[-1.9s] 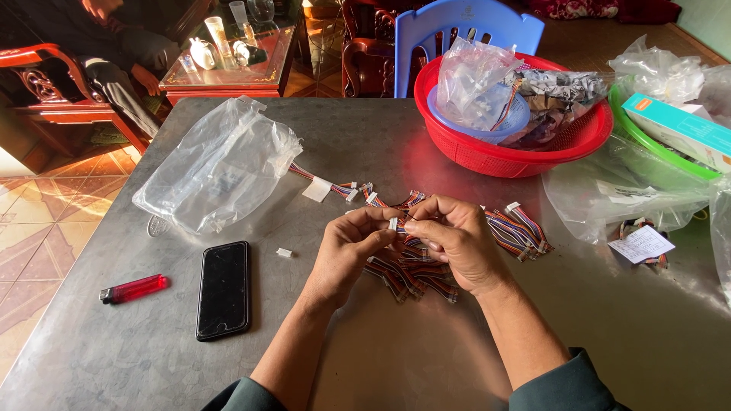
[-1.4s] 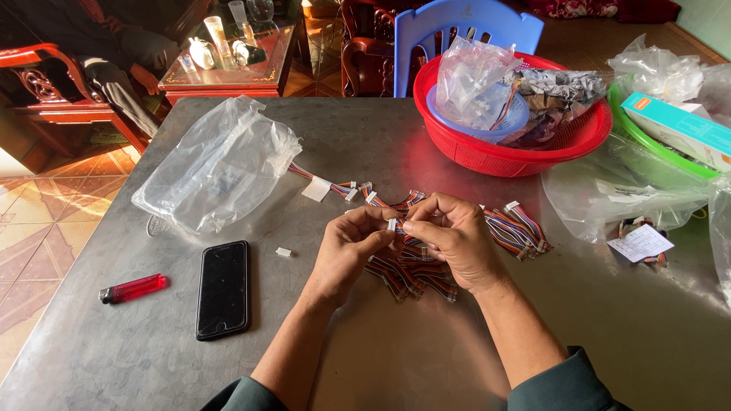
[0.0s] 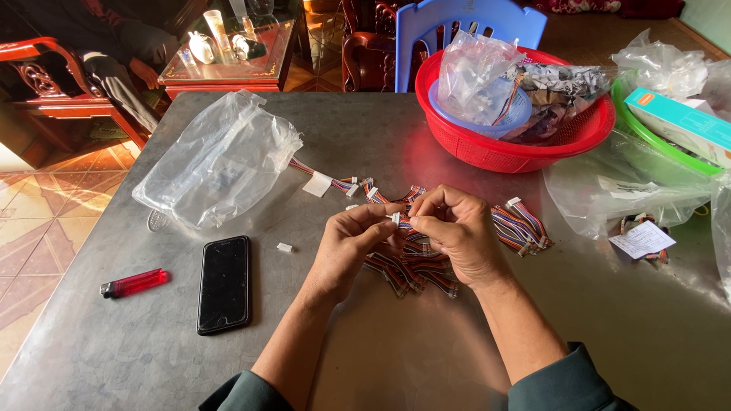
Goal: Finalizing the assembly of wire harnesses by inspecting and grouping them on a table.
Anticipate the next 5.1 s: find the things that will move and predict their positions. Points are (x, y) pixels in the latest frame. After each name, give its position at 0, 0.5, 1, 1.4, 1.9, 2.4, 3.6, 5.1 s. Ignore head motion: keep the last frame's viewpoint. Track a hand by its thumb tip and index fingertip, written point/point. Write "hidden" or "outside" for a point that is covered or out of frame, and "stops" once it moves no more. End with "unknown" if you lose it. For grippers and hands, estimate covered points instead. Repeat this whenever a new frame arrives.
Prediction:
multicolored wire harness with white plugs: (407, 219) (407, 219) (405, 217) (404, 218) (460, 220) (519, 222) stops
multicolored wire harness: hidden hidden hidden hidden (419, 232) (417, 230) (397, 218) (411, 220)
left hand: (395, 225)/(402, 210) (394, 225)/(402, 212) (392, 224)/(398, 209) (395, 223)/(398, 221) (293, 195)/(293, 195) (326, 183)/(340, 186) (395, 231)/(397, 226) (417, 238)/(414, 239)
right hand: (409, 222)/(421, 221) (412, 220)/(419, 219) (408, 225)/(411, 224) (407, 226)/(410, 223) (505, 203)/(513, 192) (416, 237)/(411, 230) (402, 200)/(401, 210) (417, 188)/(426, 195)

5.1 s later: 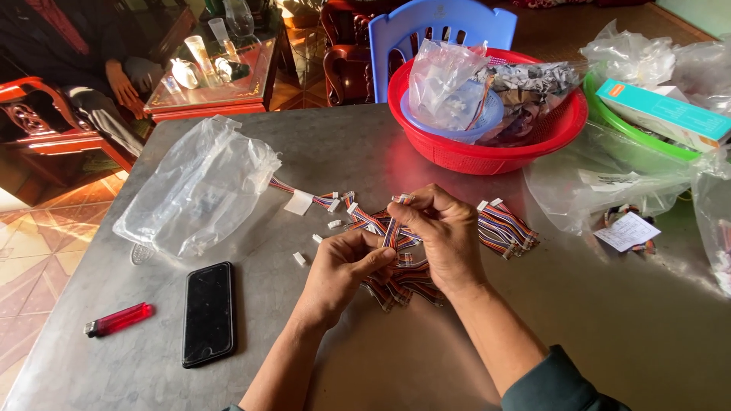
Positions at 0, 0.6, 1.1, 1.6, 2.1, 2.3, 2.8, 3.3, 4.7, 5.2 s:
multicolored wire harness: (392, 232) (377, 216) (407, 205) (400, 216) (385, 229) stops
small white plastic connector: (318, 239) (317, 236) (317, 234) (323, 244) (363, 227) (363, 226) (367, 229) (370, 232) (368, 233) (363, 228)
left hand: (395, 252)/(393, 252) (377, 235)/(379, 237) (321, 242)/(320, 232) (330, 245)/(326, 242) (368, 229)/(368, 223) (367, 226)/(370, 224) (372, 230)/(376, 231) (364, 226)/(368, 226) (364, 228)/(369, 234) (365, 227)/(369, 219)
right hand: (389, 202)/(399, 208) (371, 221)/(373, 219) (397, 208)/(398, 204) (389, 216)/(394, 219) (385, 233)/(387, 230) (380, 234)/(384, 232) (375, 233)/(383, 230) (369, 237)/(376, 233) (371, 235)/(376, 237) (380, 230)/(381, 228)

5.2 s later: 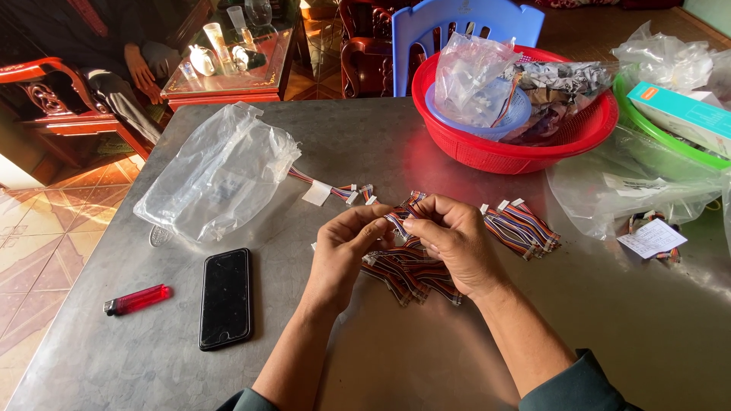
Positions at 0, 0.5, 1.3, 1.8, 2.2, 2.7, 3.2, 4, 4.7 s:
left hand: (388, 220)/(392, 212) (382, 220)/(383, 210) (386, 227)/(388, 206) (394, 230)/(393, 212) (394, 224)/(394, 220) (394, 230)/(395, 213) (392, 235)/(393, 210) (391, 235)/(393, 213) (397, 231)/(397, 219)
right hand: (403, 224)/(404, 222) (402, 231)/(403, 226) (400, 229)/(403, 227) (390, 231)/(395, 227) (402, 232)/(404, 228) (409, 228)/(415, 225) (408, 233)/(416, 230) (398, 235)/(399, 226) (407, 229)/(413, 225)

